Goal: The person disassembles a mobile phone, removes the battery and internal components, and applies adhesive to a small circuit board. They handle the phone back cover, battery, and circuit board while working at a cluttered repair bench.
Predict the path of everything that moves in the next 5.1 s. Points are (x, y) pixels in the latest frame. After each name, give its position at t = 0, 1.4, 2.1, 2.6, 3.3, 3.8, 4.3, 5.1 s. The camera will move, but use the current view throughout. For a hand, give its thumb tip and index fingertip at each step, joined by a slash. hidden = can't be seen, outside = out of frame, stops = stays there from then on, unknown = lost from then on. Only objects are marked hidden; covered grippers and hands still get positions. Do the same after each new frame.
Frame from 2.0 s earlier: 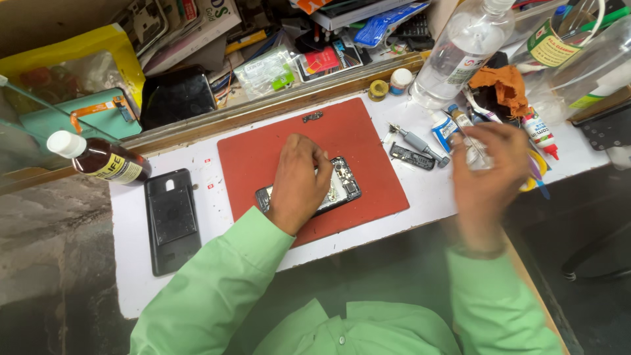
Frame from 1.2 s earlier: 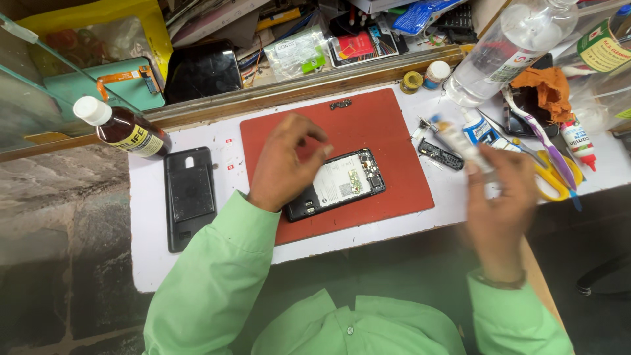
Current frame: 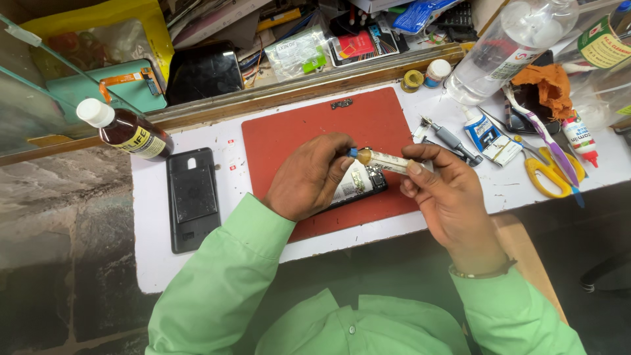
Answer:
adhesive syringe with white label: (390, 163) (414, 170) (413, 172) (414, 176) (411, 167) (405, 167) stops
small blue syringe cap: (353, 153) (216, 141) stops
left hand: (351, 163)/(349, 144) (219, 144)/(216, 132) (347, 187)/(336, 165) (352, 187)/(350, 176) (346, 166)/(344, 159) stops
right hand: (415, 168)/(409, 153) (438, 176)/(444, 161) (429, 178)/(437, 165) (431, 181)/(438, 169) (435, 167)/(436, 161) (428, 168)/(430, 160) (425, 167)/(427, 160) (421, 174)/(428, 164)

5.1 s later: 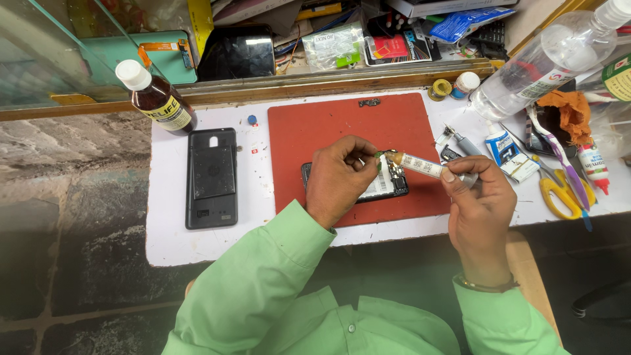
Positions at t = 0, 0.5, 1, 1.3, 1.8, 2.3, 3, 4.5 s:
adhesive syringe with white label: (428, 169) (424, 168) (422, 168) (429, 170) (422, 179) (417, 179) (414, 180) (448, 158)
left hand: (377, 163)/(375, 154) (378, 163)/(376, 156) (377, 163)/(376, 156) (374, 158)/(372, 151) (369, 150)/(368, 142) (371, 154)/(369, 145) (372, 155)/(372, 147) (401, 206)/(400, 199)
right hand: (448, 176)/(456, 168) (439, 176)/(449, 171) (437, 175)/(445, 173) (445, 177)/(454, 175) (438, 190)/(449, 184) (432, 187)/(437, 186) (427, 190)/(431, 187) (556, 84)/(584, 93)

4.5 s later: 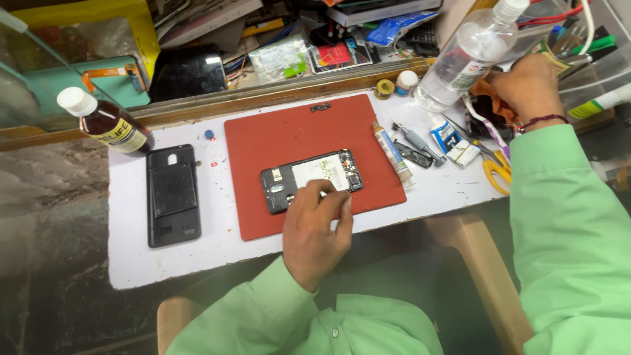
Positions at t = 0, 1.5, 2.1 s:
orange cloth: (490, 94) (498, 71) (498, 71)
glossy black smartphone: (485, 118) (491, 98) (582, 53)
right hand: (485, 78)/(510, 84) (483, 108)/(512, 94) (583, 94)/(572, 94)

